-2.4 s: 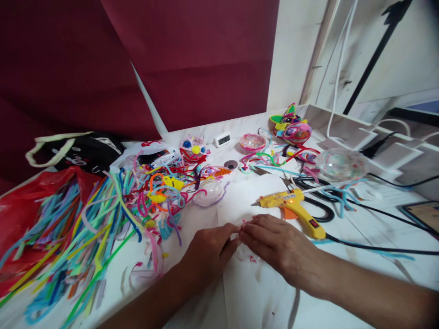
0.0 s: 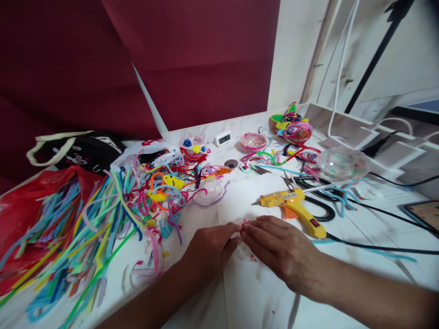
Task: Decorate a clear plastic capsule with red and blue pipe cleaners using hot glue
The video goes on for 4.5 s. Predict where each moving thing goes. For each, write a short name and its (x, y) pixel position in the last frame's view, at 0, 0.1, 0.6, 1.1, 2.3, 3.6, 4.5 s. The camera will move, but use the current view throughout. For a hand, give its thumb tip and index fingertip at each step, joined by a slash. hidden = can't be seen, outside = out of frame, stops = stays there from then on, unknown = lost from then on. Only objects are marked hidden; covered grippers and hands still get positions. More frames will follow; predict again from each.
left hand: (240, 240)/(244, 234) (239, 239)/(243, 235) (239, 237)/(243, 229) (236, 245)/(246, 235) (233, 256)/(247, 242) stops
right hand: (253, 247)/(240, 237) (253, 248)/(240, 238) (254, 246)/(241, 238) (253, 246)/(243, 241) (257, 251)/(243, 239) (263, 254)/(248, 242) (268, 244)/(257, 238)

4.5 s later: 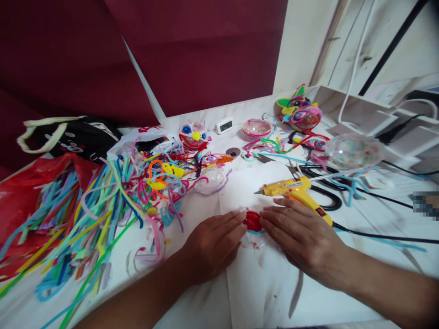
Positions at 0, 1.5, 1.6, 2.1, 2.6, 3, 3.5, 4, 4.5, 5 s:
long light blue pipe cleaner: (342, 231) (342, 231) (342, 231) (342, 231) (342, 231) (342, 231) (342, 231) (342, 231) (278, 228) (271, 225)
left hand: (235, 245)/(248, 231) (236, 249)/(251, 232) (236, 250)/(251, 232) (237, 249)/(250, 233) (236, 249)/(248, 233) (238, 246)/(248, 230) (240, 248)/(253, 233) (243, 244)/(253, 231) (267, 246)/(252, 214) (265, 252)/(252, 211)
right hand: (272, 233)/(260, 226) (269, 242)/(250, 225) (269, 244)/(250, 226) (271, 242)/(252, 223) (274, 236)/(257, 220) (275, 237)/(257, 221) (270, 241)/(254, 225) (279, 232)/(264, 222) (277, 234)/(267, 225) (276, 238)/(268, 226)

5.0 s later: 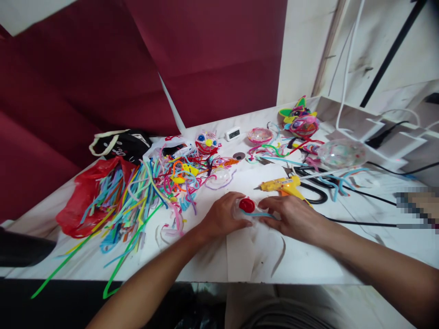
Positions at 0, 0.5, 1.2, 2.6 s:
yellow hot glue gun: (289, 186) (289, 188) (295, 177) (325, 205)
long light blue pipe cleaner: (266, 215) (327, 253) stops
left hand: (254, 228)/(246, 198) (245, 225)/(248, 197) (244, 226)/(244, 194) (248, 206)/(255, 192)
right hand: (263, 218)/(259, 210) (300, 196)/(296, 196) (302, 190)/(306, 188) (308, 221)/(300, 211)

